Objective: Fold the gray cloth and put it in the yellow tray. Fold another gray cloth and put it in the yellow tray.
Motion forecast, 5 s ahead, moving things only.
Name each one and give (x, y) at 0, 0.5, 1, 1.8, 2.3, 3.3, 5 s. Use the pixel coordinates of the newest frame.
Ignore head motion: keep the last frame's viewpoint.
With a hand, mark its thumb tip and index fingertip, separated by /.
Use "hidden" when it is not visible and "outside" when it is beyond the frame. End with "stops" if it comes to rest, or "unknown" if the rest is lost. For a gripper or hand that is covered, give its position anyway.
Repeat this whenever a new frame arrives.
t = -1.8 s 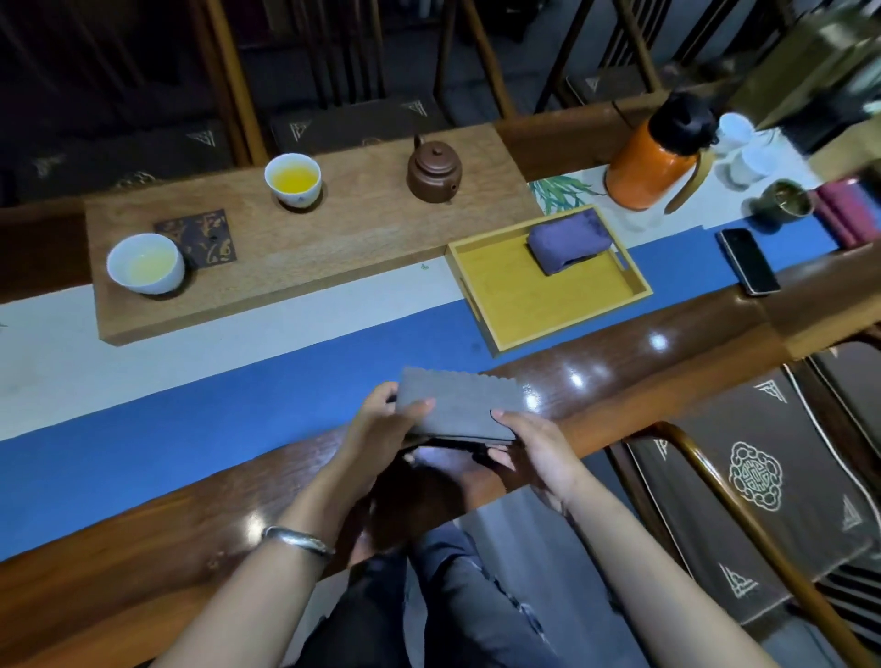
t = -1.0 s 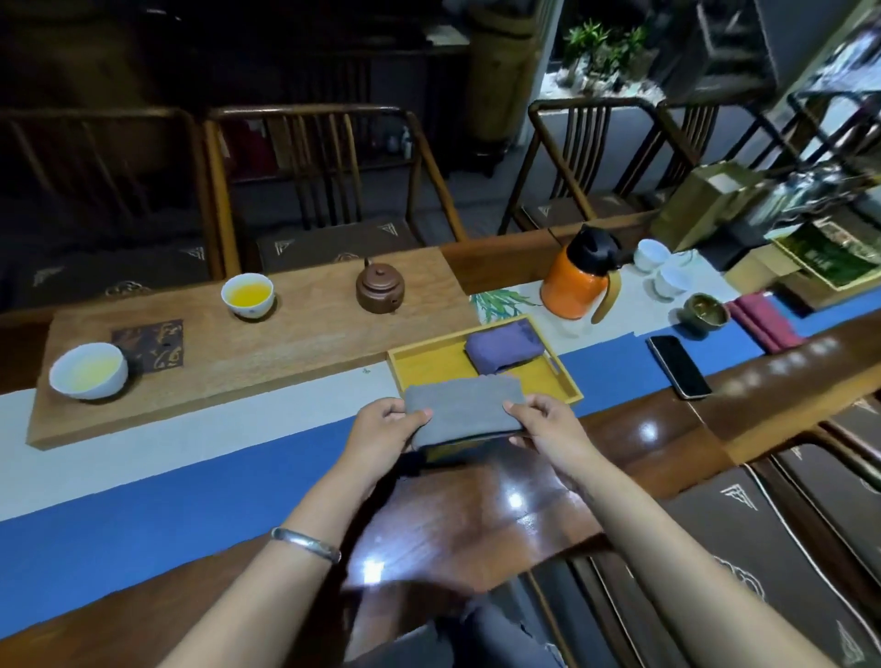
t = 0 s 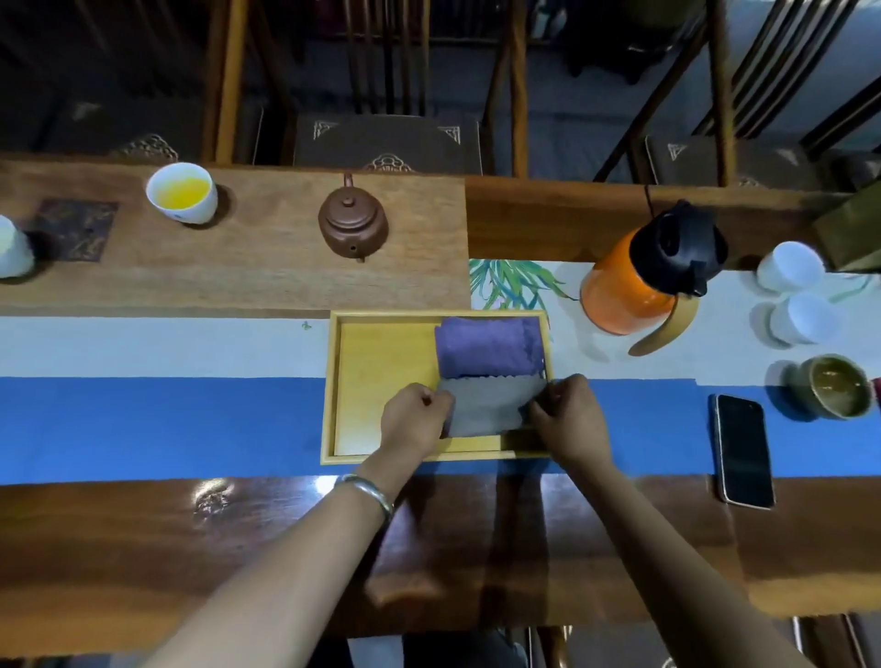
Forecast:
left hand: (445, 392)/(438, 411) (429, 397)/(422, 402) (163, 405)/(155, 393) outside outside outside unknown
right hand: (532, 404)/(553, 404) (541, 403)/(561, 409) (327, 369)/(341, 347) outside outside outside unknown

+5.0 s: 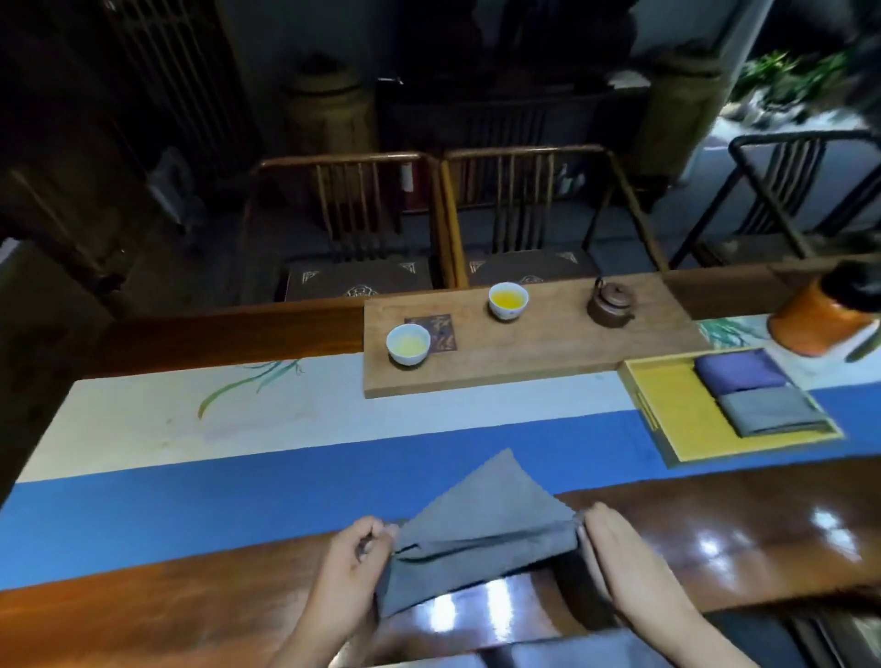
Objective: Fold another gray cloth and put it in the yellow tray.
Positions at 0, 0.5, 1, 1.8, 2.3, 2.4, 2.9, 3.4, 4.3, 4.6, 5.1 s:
gray cloth: hidden (595, 471) (597, 381) (596, 513) (586, 526) (585, 528) (584, 518) (581, 521) (586, 519) (594, 548) (594, 527)

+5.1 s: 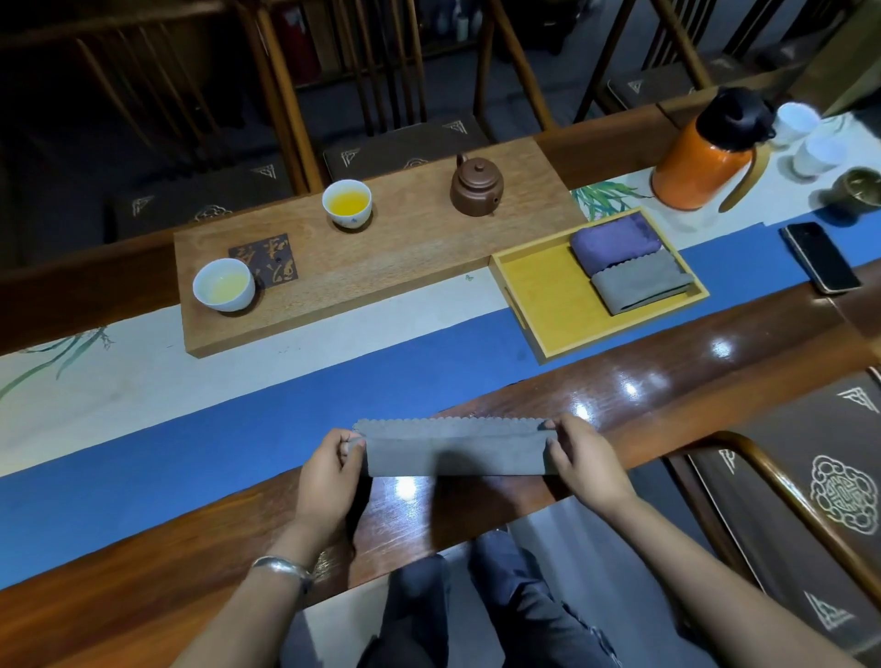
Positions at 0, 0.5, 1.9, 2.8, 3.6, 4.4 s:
gray cloth: (456, 448) (457, 434) (452, 437) (515, 428) (523, 425) (446, 354)
left hand: (359, 441)/(361, 448) (368, 415)/(369, 414) (373, 440)/(349, 440) (499, 415)/(492, 405) (476, 415)/(471, 411) (424, 342)/(414, 338)
right hand: (554, 438)/(549, 431) (551, 424)/(550, 424) (533, 446)/(557, 452) (532, 438)/(539, 447) (536, 426)/(533, 430) (500, 347)/(505, 356)

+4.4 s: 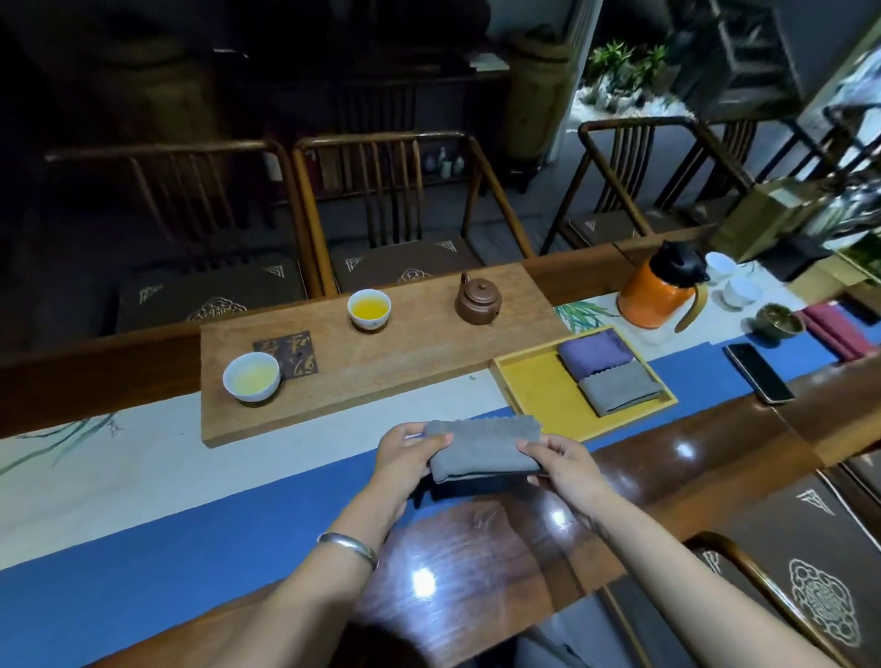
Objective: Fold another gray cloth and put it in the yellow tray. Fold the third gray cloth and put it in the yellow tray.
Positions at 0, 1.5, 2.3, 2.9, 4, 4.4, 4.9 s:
gray cloth: (482, 448) (539, 368) stops
left hand: (449, 436)/(437, 432) (508, 376)/(504, 376) (308, 528)/(287, 542) unknown
right hand: (516, 442)/(520, 450) (564, 357)/(571, 358) (399, 449)/(407, 419) outside outside outside outside

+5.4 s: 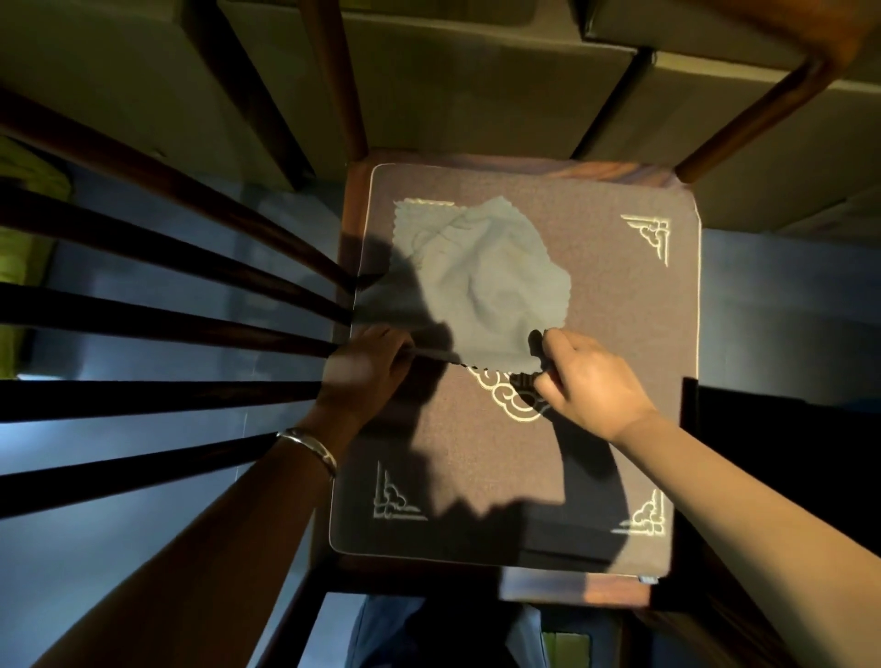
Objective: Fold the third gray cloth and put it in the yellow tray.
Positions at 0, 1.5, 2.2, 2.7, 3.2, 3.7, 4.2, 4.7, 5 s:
gray cloth: (471, 287) hidden hidden hidden hidden hidden hidden outside outside

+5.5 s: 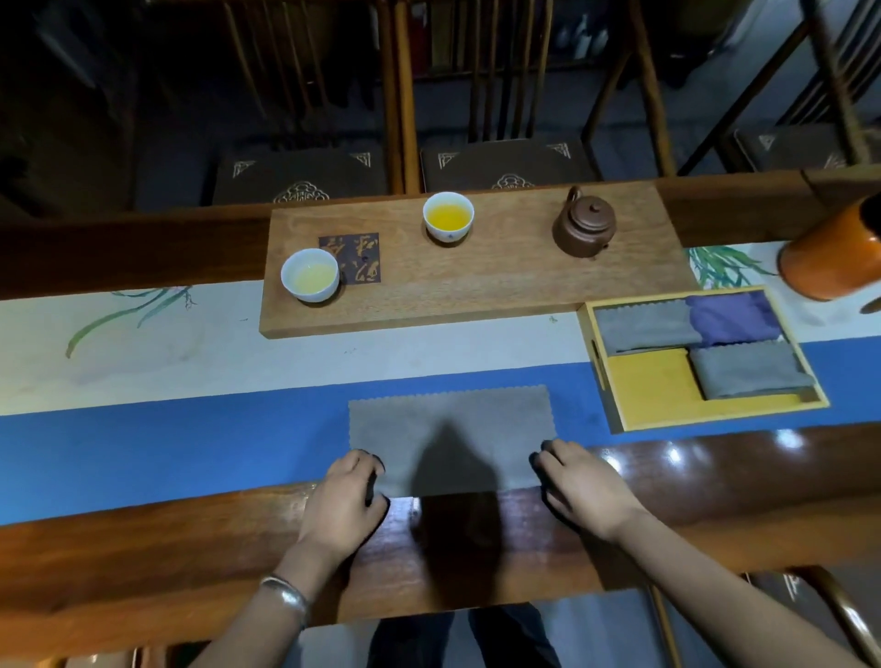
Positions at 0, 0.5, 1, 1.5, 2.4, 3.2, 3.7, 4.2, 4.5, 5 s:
gray cloth: (453, 441) (457, 486) (459, 481) (460, 477) (453, 475) (520, 464) (526, 481) (534, 474) (566, 449) (678, 378)
left hand: (379, 492)/(381, 471) (364, 537)/(373, 532) (355, 469)/(353, 485) (360, 450)/(350, 466) (371, 470)/(350, 466) (486, 446)/(491, 439) (469, 479)/(454, 471) (506, 469)/(509, 471) (533, 437)/(537, 430) (628, 372)/(615, 381)
right hand: (548, 481)/(541, 465) (556, 530)/(551, 517) (558, 476)/(568, 480) (562, 450)/(566, 460) (499, 469)/(495, 466) (498, 461)/(486, 480) (563, 487)/(579, 499) (567, 483)/(581, 503) (608, 464)/(600, 471) (727, 388)/(763, 409)

